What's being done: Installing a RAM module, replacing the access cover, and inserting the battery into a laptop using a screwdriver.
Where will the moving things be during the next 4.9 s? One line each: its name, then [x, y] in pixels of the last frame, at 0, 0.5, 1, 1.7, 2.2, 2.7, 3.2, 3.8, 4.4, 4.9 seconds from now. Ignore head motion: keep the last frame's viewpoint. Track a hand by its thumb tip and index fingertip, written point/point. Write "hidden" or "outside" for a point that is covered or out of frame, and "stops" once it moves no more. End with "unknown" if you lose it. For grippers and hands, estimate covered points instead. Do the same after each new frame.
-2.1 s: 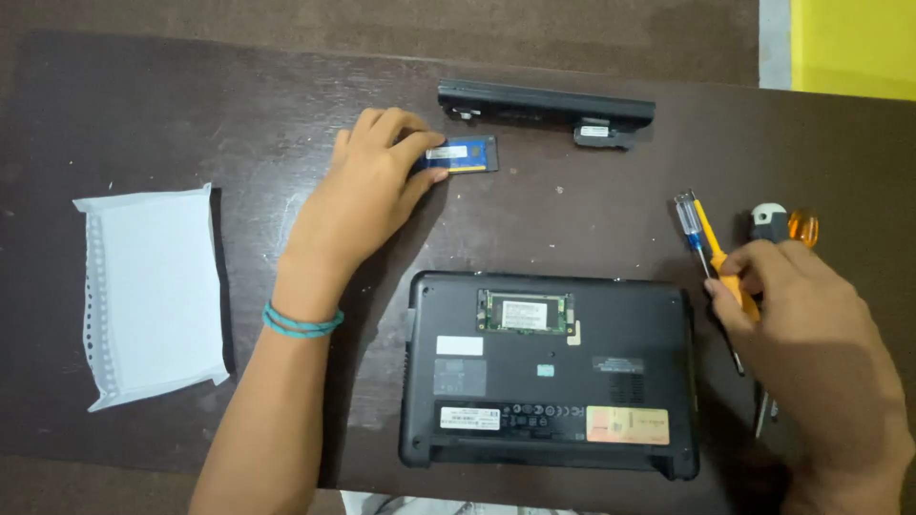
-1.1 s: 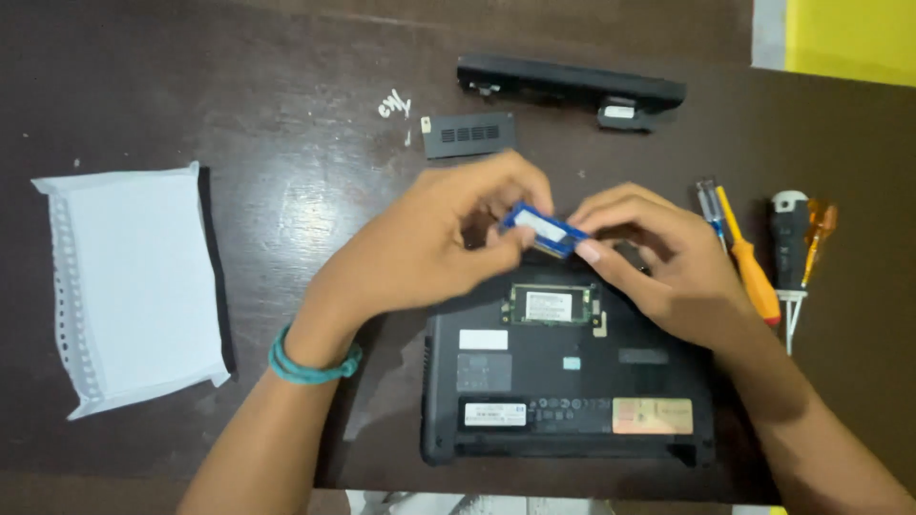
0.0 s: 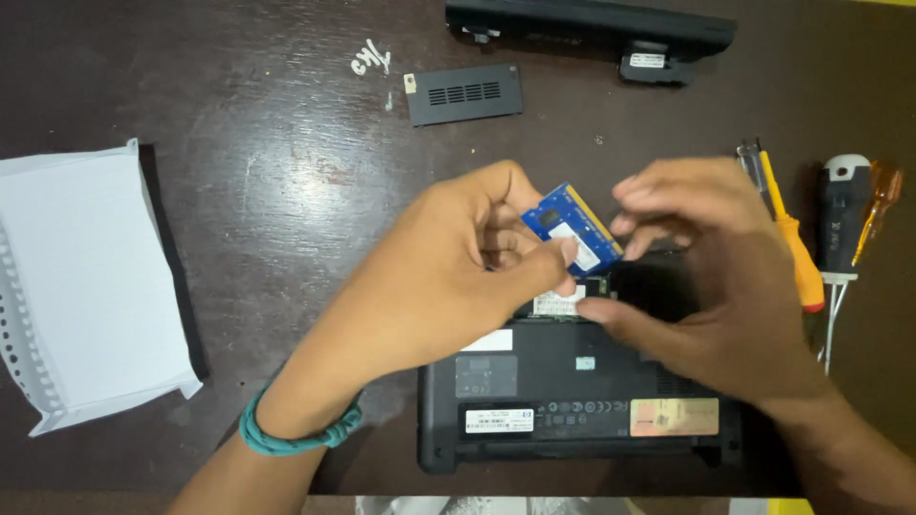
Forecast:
blue RAM module: [571, 232] [559, 297] [552, 295] [548, 288] [551, 287] [550, 283] [555, 293] stops
left hand: [571, 250]/[552, 256] [487, 285]/[493, 208] [523, 331]/[510, 280] [524, 325]/[513, 284] [524, 326]/[511, 289] [527, 322]/[517, 287] [533, 324]/[533, 271] [536, 329]/[525, 275] [532, 315]/[531, 274] [531, 317]/[535, 267]
right hand: [586, 309]/[632, 198] [600, 322]/[592, 298] [613, 347]/[579, 300] [582, 340]/[582, 307] [601, 327]/[592, 316] [593, 326]/[590, 312] [596, 327]/[607, 266] [592, 321]/[583, 268] [596, 318]/[587, 261] [597, 312]/[589, 254]

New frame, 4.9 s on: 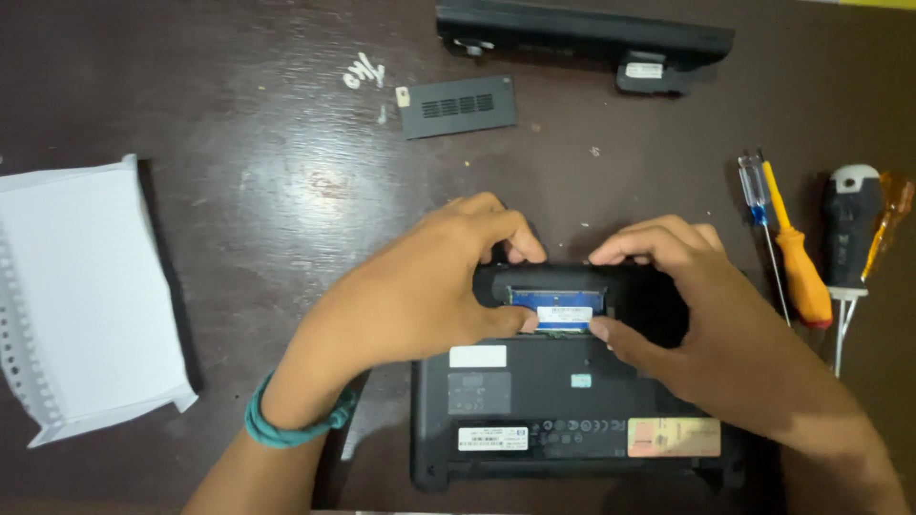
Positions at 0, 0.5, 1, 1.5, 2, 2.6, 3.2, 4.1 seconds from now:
blue RAM module: [557, 310] [559, 333] stops
black vented access cover: [457, 106] [463, 107] [508, 163] [561, 304] [563, 317] [564, 323] [564, 324] [578, 293]
left hand: [530, 329]/[534, 278] [454, 143]/[447, 73] [508, 187]/[487, 147] [565, 345]/[579, 275] [547, 308]/[554, 296] [548, 311]/[557, 301] [547, 318]/[546, 309] [568, 260]/[562, 217]
right hand: [598, 324]/[590, 265] [605, 310]/[594, 273] [631, 278]/[632, 216] [624, 288]/[622, 281] [603, 299]/[594, 292] [607, 307]/[594, 296] [609, 309]/[589, 297] [604, 307]/[610, 259]

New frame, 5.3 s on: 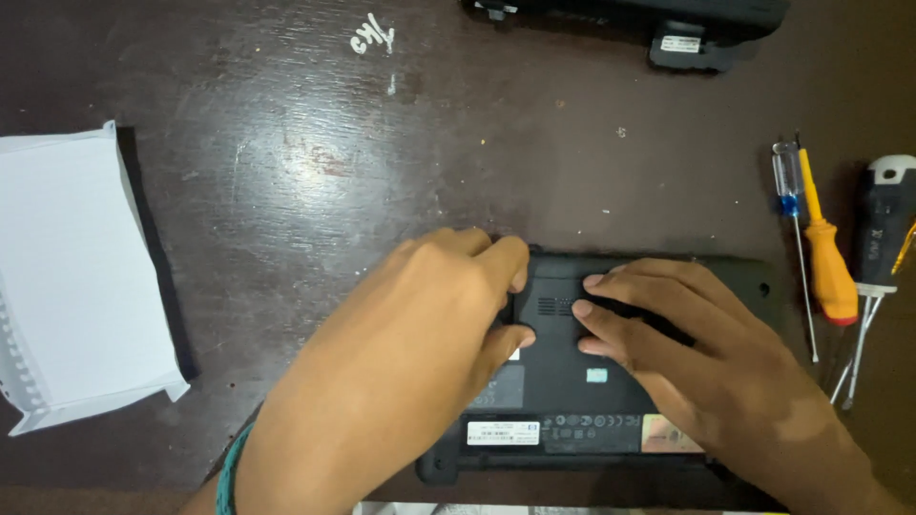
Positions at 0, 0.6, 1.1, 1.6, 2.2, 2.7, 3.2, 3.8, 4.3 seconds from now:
yellow screwdriver with red cap: [822, 236] [822, 236] [822, 236] [817, 233] outside [885, 323] [792, 351] [754, 354] [750, 343]
left hand: [520, 340]/[511, 304] [525, 329]/[536, 269] [533, 321]/[546, 278] [571, 333]/[542, 261] [615, 333]/[616, 264] [603, 337]/[623, 263] [614, 336]/[615, 266] [621, 326]/[666, 306] [742, 431]/[759, 342]
right hand: [587, 351]/[583, 314] [603, 267]/[623, 243] [612, 330]/[607, 265] [818, 298]/[843, 244] [912, 276]/outside outside/[885, 282] [780, 381]/[781, 330] [809, 384]/[816, 346] [738, 355]/[859, 336]

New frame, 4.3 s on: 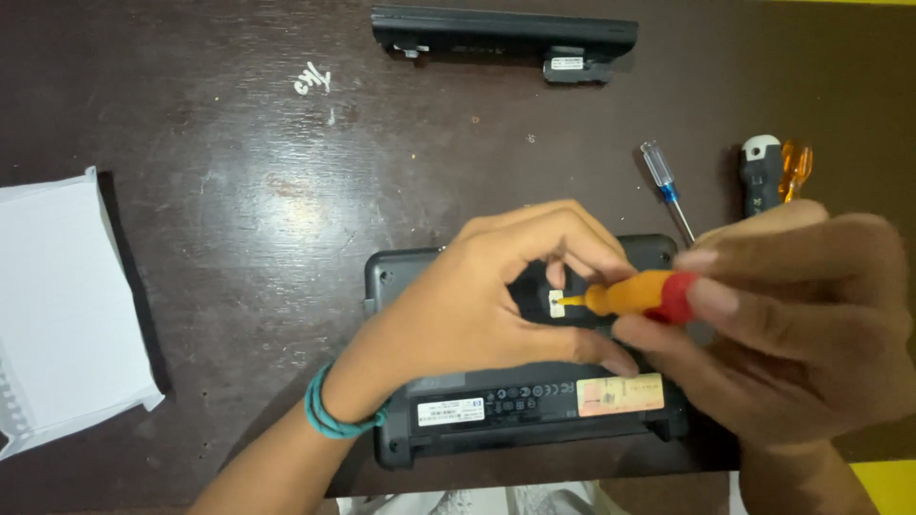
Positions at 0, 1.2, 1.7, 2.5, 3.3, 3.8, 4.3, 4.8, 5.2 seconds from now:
yellow screwdriver with red cap: [630, 295] [626, 307] [622, 300] [631, 326] [507, 300] [518, 294] [521, 286] [525, 264] [474, 346]
left hand: [623, 363]/[619, 285] [568, 285]/[612, 302] [573, 292]/[634, 293] [600, 328]/[608, 324] [455, 296]/[491, 259] [456, 309]/[490, 261] [456, 305]/[493, 259] [458, 308]/[492, 260] [448, 302]/[479, 276]
right hand: [629, 309]/[693, 272] [673, 319]/[673, 276] [645, 321]/[682, 239] [581, 402]/[606, 302] [520, 317]/[519, 258] [533, 313]/[538, 256] [536, 303]/[546, 239] [545, 272]/[555, 213] [458, 380]/[491, 354]

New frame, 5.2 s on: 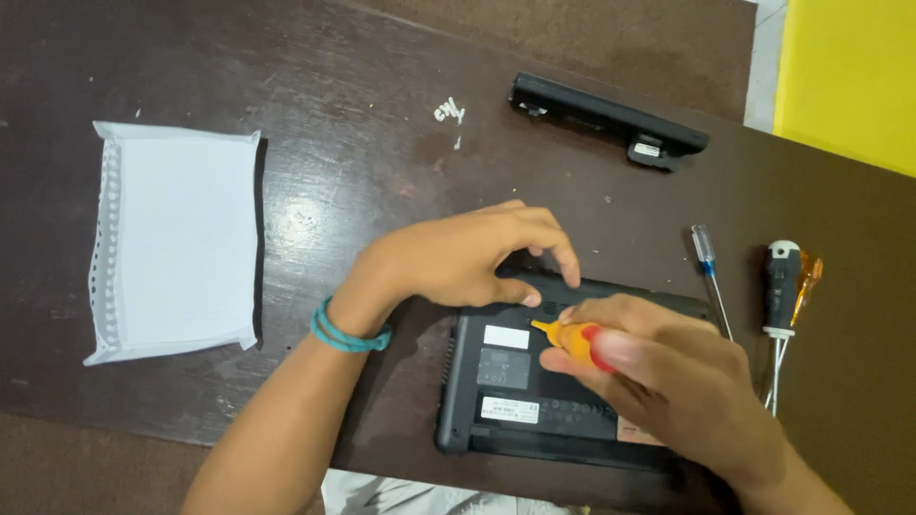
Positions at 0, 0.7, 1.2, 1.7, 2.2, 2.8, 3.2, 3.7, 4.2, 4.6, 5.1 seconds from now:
yellow screwdriver with red cap: [571, 339] [611, 318] [600, 321] [588, 320] [600, 323] [606, 326] [608, 314] [752, 304] [634, 274] [616, 259] [721, 264]
left hand: [534, 306]/[570, 289] [565, 351]/[623, 296] [569, 343]/[603, 330] [565, 327]/[619, 326] [570, 352]/[612, 312] [581, 339]/[604, 325] [585, 343]/[600, 330] [551, 303]/[589, 265] [548, 332]/[584, 284] [562, 329]/[573, 284] [572, 326]/[580, 274]
right hand: [547, 367]/[586, 347] [583, 330]/[617, 303] [578, 352]/[587, 282] [587, 352]/[623, 326] [571, 351]/[653, 333] [552, 353]/[671, 351] [548, 355]/[682, 335] [772, 305]/[688, 306] [592, 335]/[616, 299] [568, 333]/[610, 287] [702, 287]/[689, 238]

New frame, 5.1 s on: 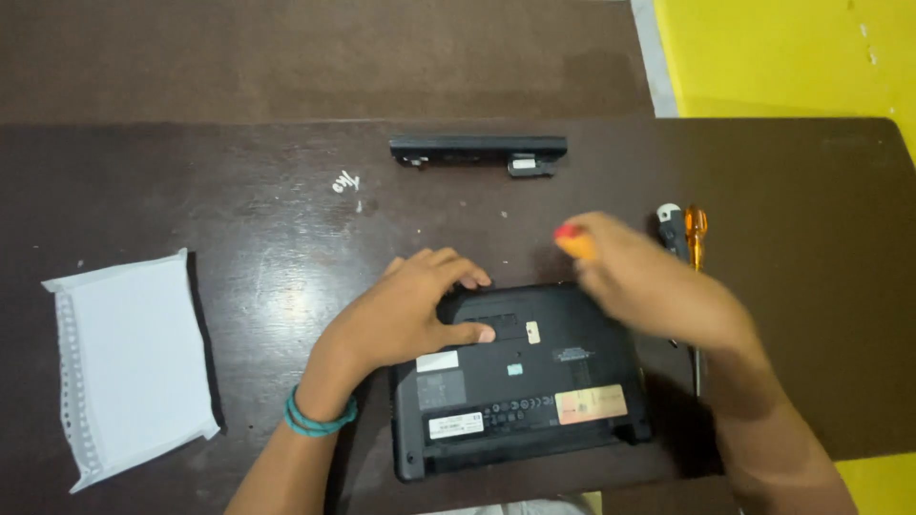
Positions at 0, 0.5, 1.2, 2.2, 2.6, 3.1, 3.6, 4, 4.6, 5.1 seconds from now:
yellow screwdriver with red cap: [584, 249] [635, 252] hidden [622, 257] stops
black laptop battery: [478, 149] [478, 149] [483, 149] [475, 147] [473, 149] [471, 150] [478, 154] [483, 155] [560, 129] [601, 451]
left hand: [484, 336]/[486, 288] [517, 345]/[509, 287] [403, 290]/[418, 278] [411, 272]/[433, 266] [441, 282]/[458, 277] [278, 248]/[299, 232] [6, 336]/[14, 327] [20, 346]/[20, 329] [159, 343]/[120, 301] [488, 506]/[481, 392]
right hand: [590, 270]/[570, 231] [623, 258]/[630, 218] [514, 179]/[509, 128] [507, 175]/[505, 131] [506, 177]/[506, 134] [501, 180]/[501, 134] [505, 182]/[506, 140] [493, 183]/[512, 141] [561, 137]/[586, 134] outside/[622, 487]

